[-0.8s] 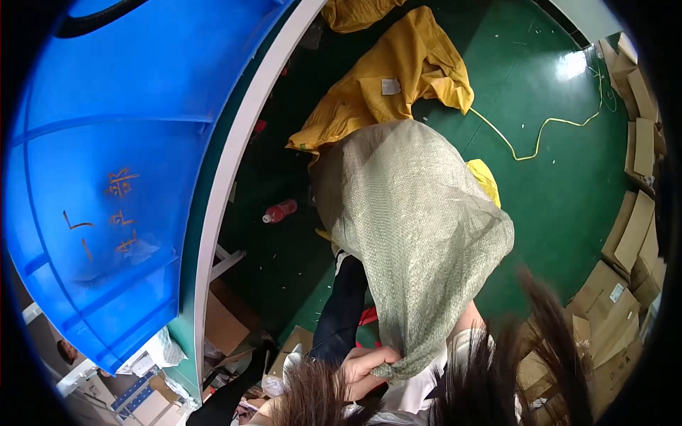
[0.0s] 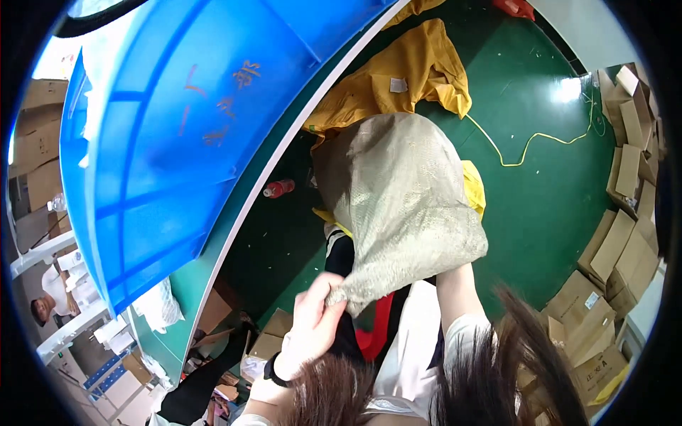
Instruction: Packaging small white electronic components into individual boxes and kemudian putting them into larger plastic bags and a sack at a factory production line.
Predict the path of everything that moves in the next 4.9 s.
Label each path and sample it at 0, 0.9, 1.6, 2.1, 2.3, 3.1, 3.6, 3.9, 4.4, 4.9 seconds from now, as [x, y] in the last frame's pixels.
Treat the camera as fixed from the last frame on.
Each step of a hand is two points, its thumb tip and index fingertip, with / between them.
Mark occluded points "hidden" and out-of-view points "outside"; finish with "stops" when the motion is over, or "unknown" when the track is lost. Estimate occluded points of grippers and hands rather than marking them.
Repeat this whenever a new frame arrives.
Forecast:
grey-green woven sack: [400, 202] [355, 229] [320, 223] [343, 229] [349, 235] [363, 241] [370, 207] [385, 219] [389, 195] [400, 182]
bunch of clear packets with blue cords: hidden [438, 283] [335, 391] [130, 316] [138, 305] [154, 313] stops
left hand: [337, 301]/[343, 290] [307, 220]/[303, 213] [334, 265]/[332, 260] [328, 278]/[323, 260] [331, 272]/[329, 264] [299, 252]/[300, 252] [354, 265]/[350, 250] [352, 266]/[353, 250] [409, 295]/[408, 277] [399, 307]/[410, 291]
right hand: [416, 203]/[422, 192] [458, 312]/[448, 283] outside [138, 311]/[123, 298] [144, 313]/[128, 302] [336, 297]/[335, 288] [355, 250]/[358, 234] [369, 238]/[371, 221] [363, 251]/[362, 241] [351, 204]/[349, 195]

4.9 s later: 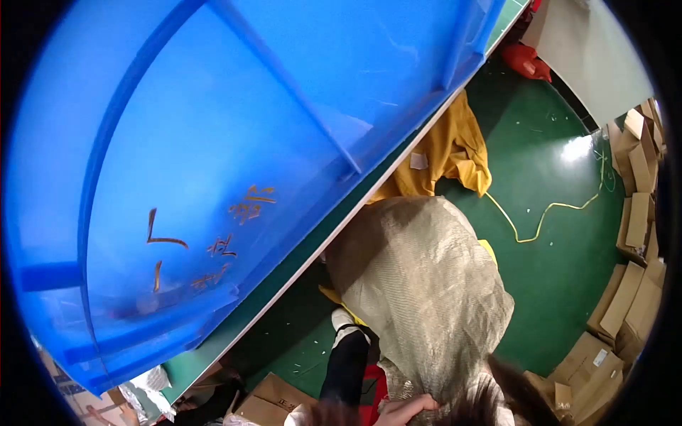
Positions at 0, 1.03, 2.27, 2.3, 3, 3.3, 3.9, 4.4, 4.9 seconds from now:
grey-green woven sack: [421, 288] [421, 290] [391, 330] [391, 320] [358, 319] [358, 319] [358, 319] [358, 319] [380, 300]
bunch of clear packets with blue cords: [137, 368] [137, 368] [137, 368] [137, 368] [137, 368] [150, 381] [137, 362] [143, 364] hidden
bunch of clear packets with white inserts: hidden hidden [437, 405] [439, 418] [110, 333] [127, 329] [115, 328] [115, 328] hidden
left hand: [407, 413]/[421, 401] [389, 403]/[400, 399] [326, 334]/[335, 312] [328, 334]/[337, 311] [235, 383]/[219, 375] [165, 391]/[153, 395] [136, 378]/[128, 382] [330, 352]/[314, 333] [363, 307]/[357, 296]
right hand: [359, 291]/[357, 279] [341, 248]/[337, 233] [471, 398]/[434, 364] [473, 413]/[428, 382] [111, 324]/[95, 312] [145, 340]/[119, 318] [193, 404]/[173, 402] [356, 348]/[373, 326] [368, 344]/[379, 320]

